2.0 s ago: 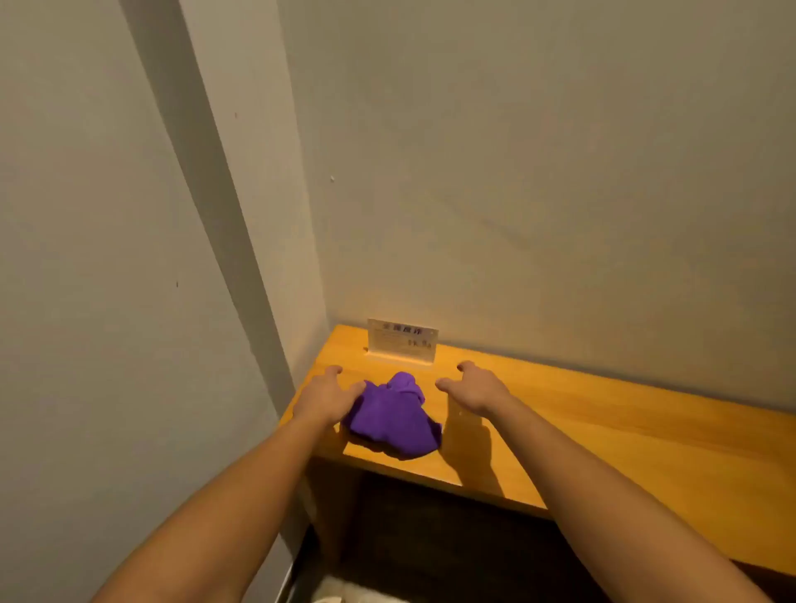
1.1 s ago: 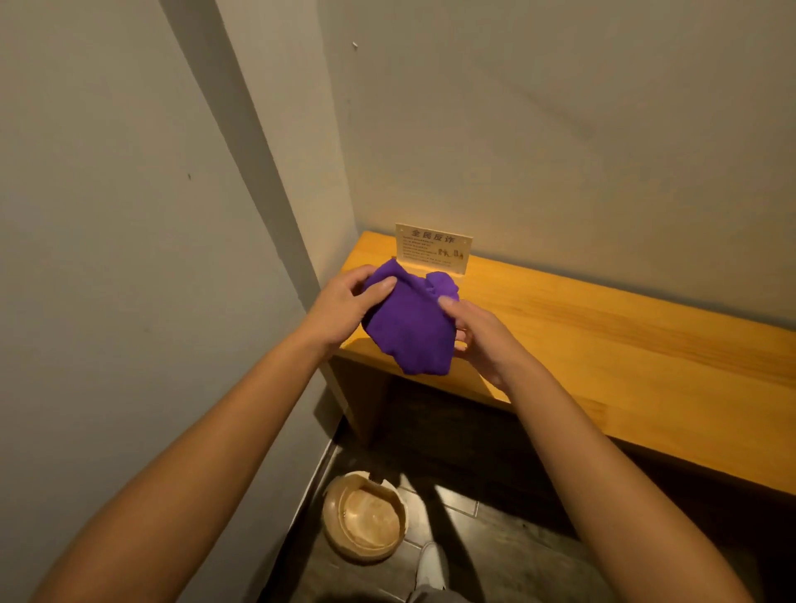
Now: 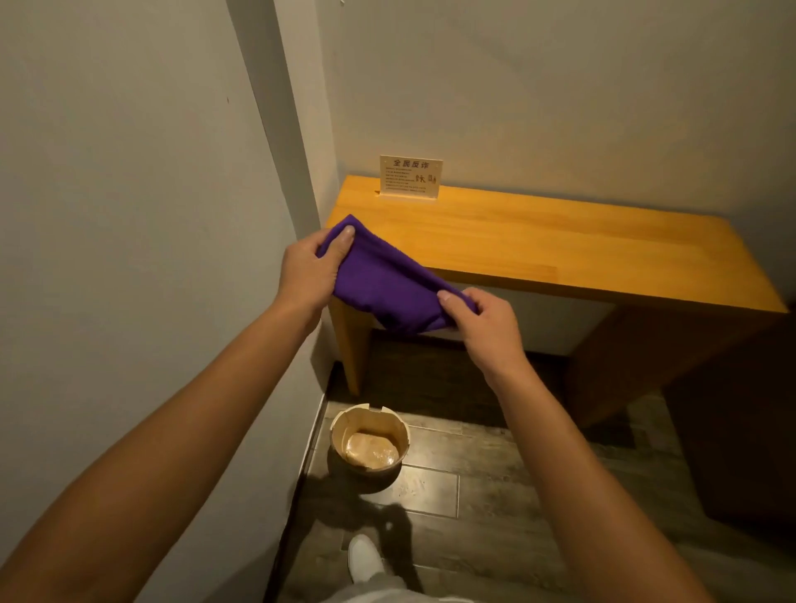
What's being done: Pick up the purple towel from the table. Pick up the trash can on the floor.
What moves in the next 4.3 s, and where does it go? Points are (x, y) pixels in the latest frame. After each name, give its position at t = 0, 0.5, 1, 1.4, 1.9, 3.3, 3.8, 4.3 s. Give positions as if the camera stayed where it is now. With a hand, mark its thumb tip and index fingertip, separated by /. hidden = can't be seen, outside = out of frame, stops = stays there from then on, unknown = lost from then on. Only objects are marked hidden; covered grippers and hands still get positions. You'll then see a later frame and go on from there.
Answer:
purple towel: (393, 283) (486, 377) (477, 438) (447, 415) (468, 426) (437, 436) (437, 444) (431, 432)
beige plastic trash can: (369, 440) (369, 440) (369, 440) (369, 440) (369, 440) (368, 437) (366, 434) (386, 455)
left hand: (351, 225)/(355, 232) (460, 313)/(465, 315) (465, 422)/(446, 399) (441, 435)/(448, 416) (410, 417)/(406, 393) (396, 455)/(395, 451) (383, 461)/(383, 454) (380, 447)/(379, 450)
right hand: (440, 292)/(443, 316) (513, 368)/(485, 350) (499, 393)/(493, 377) (431, 395)/(416, 409) (462, 404)/(473, 399) (432, 427)/(437, 421) (433, 434)/(436, 428) (425, 424)/(432, 415)

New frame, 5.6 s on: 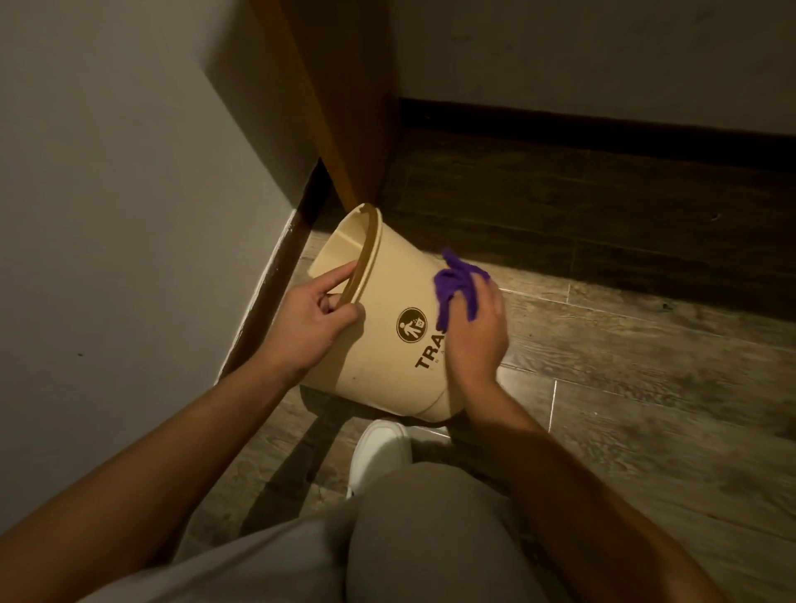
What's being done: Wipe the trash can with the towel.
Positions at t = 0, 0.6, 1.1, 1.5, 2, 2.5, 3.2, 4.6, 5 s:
purple towel: (456, 286) (461, 283) (393, 233) (401, 266) (395, 231) (374, 247) (438, 270) (397, 238) (392, 245)
beige plastic trash can: (388, 321) (379, 314) (378, 313) (368, 303) (362, 273) (345, 259) (352, 274) (363, 311) (369, 307)
left hand: (360, 301)/(359, 256) (357, 289)/(348, 251) (364, 283)/(362, 240) (377, 242)/(367, 212) (379, 212)/(386, 223) (347, 264)/(362, 243) (310, 221)/(328, 230) (333, 246)/(340, 281) (379, 185)/(395, 232)
right hand: (459, 291)/(471, 274) (466, 280)/(475, 269) (396, 221)/(402, 207) (396, 275)/(410, 244) (390, 230)/(412, 197) (368, 258)/(383, 226) (437, 269)/(457, 248) (400, 228)/(416, 208) (378, 265)/(405, 220)

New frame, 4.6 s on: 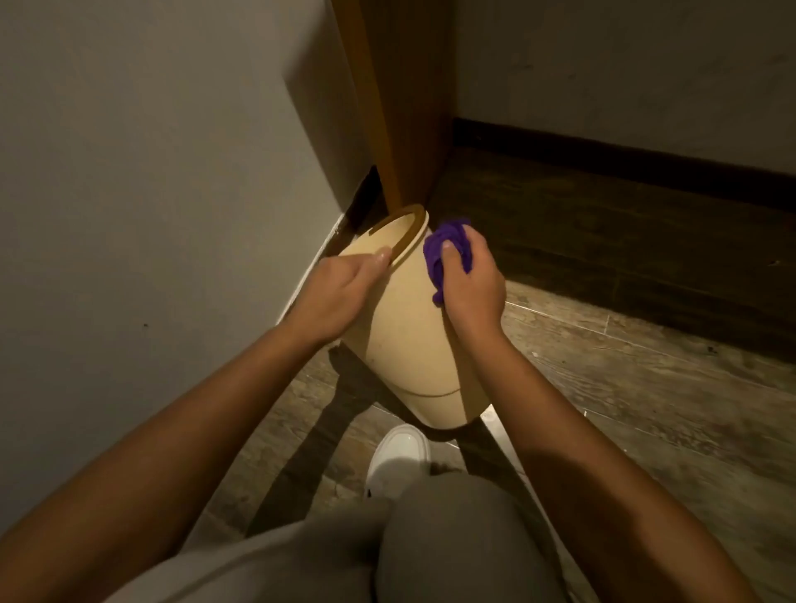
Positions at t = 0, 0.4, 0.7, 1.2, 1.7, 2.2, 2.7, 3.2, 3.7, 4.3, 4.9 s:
purple towel: (445, 252) (443, 259) (457, 251) (459, 284) (519, 380) (422, 257) (488, 323) (416, 237) (489, 288) (462, 250) (469, 294)
beige plastic trash can: (408, 318) (416, 315) (420, 305) (416, 299) (406, 308) (390, 306) (390, 305) (388, 297) (381, 297) (385, 288) (403, 364)
left hand: (389, 253)/(389, 287) (439, 201)/(449, 247) (396, 240)/(402, 282) (426, 214)/(416, 257) (436, 231)/(425, 259) (395, 210)/(401, 253) (374, 206)/(377, 249) (386, 231)/(398, 248) (367, 258)/(379, 277) (378, 251)/(373, 238) (334, 324)/(335, 343)
right hand: (450, 243)/(466, 226) (428, 276)/(458, 236) (466, 247)/(479, 222) (436, 318)/(447, 281) (529, 372)/(536, 348) (415, 269)/(431, 238) (489, 315)/(509, 299) (415, 240)/(434, 210) (490, 285)/(506, 273) (468, 229)/(494, 210) (475, 271)/(494, 257)

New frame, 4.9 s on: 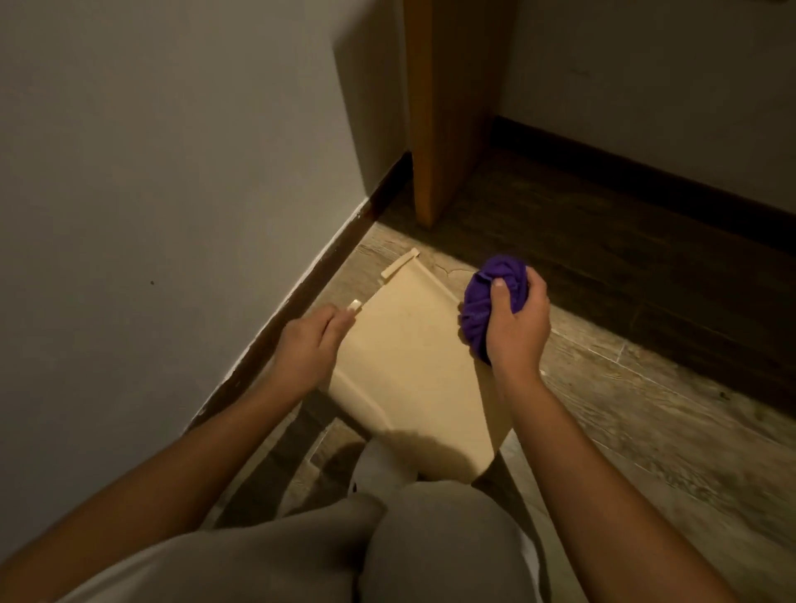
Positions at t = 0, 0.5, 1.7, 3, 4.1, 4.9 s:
purple towel: (491, 301) (529, 333) (506, 276) (529, 302) (521, 309) (556, 287)
beige plastic trash can: (413, 363) (420, 305) (430, 300) (433, 292) (456, 292) (453, 299)
left hand: (349, 311)/(345, 331) (390, 283)/(374, 294) (421, 258)/(405, 292) (434, 258)/(412, 288) (490, 212)/(464, 245) (440, 229)/(438, 243)
right hand: (503, 279)/(523, 267) (547, 310)/(565, 299) (499, 278)/(522, 262) (533, 301)/(550, 292) (486, 276)/(491, 204) (537, 243)/(546, 207)

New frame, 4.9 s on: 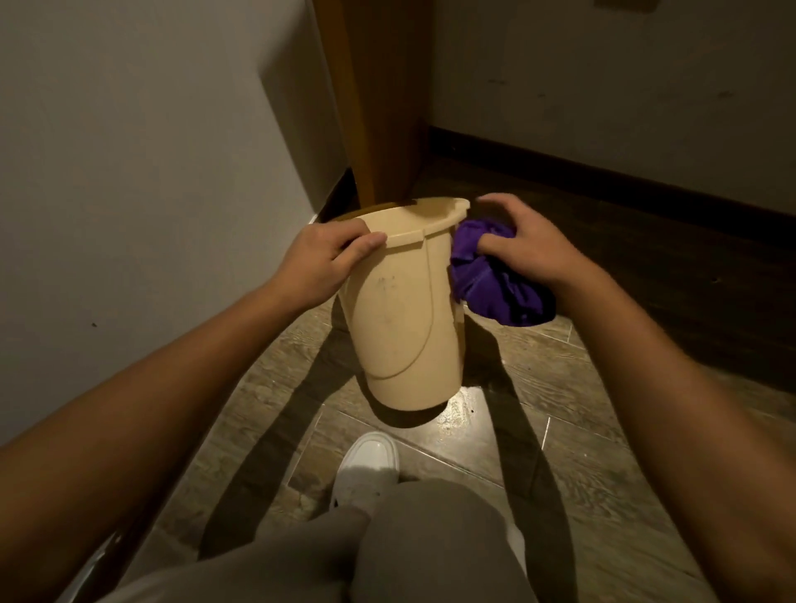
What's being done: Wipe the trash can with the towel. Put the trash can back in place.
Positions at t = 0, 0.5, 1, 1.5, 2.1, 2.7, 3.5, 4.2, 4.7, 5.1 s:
purple towel: (495, 279) (407, 237) (476, 286) (466, 303) (467, 286) (440, 284) (501, 283) (505, 301) (490, 268) (509, 243)
beige plastic trash can: (400, 302) (407, 290) (397, 290) (397, 283) (400, 301) (405, 285) (419, 294) (398, 273) (381, 253) (377, 245)
left hand: (379, 238)/(380, 251) (395, 216)/(397, 247) (377, 222)/(381, 261) (392, 213)/(391, 251) (404, 258)/(393, 271) (424, 192)/(409, 234) (417, 197)/(404, 233) (312, 226)/(314, 250) (306, 258)/(320, 281) (278, 218)/(290, 256)
right hand: (472, 240)/(476, 207) (401, 242)/(426, 208) (484, 267)/(486, 265) (469, 310)/(491, 286) (458, 254)/(451, 257) (434, 296)/(453, 262) (489, 205)/(489, 245) (468, 252)/(478, 264) (456, 216)/(479, 235) (504, 181)/(516, 205)

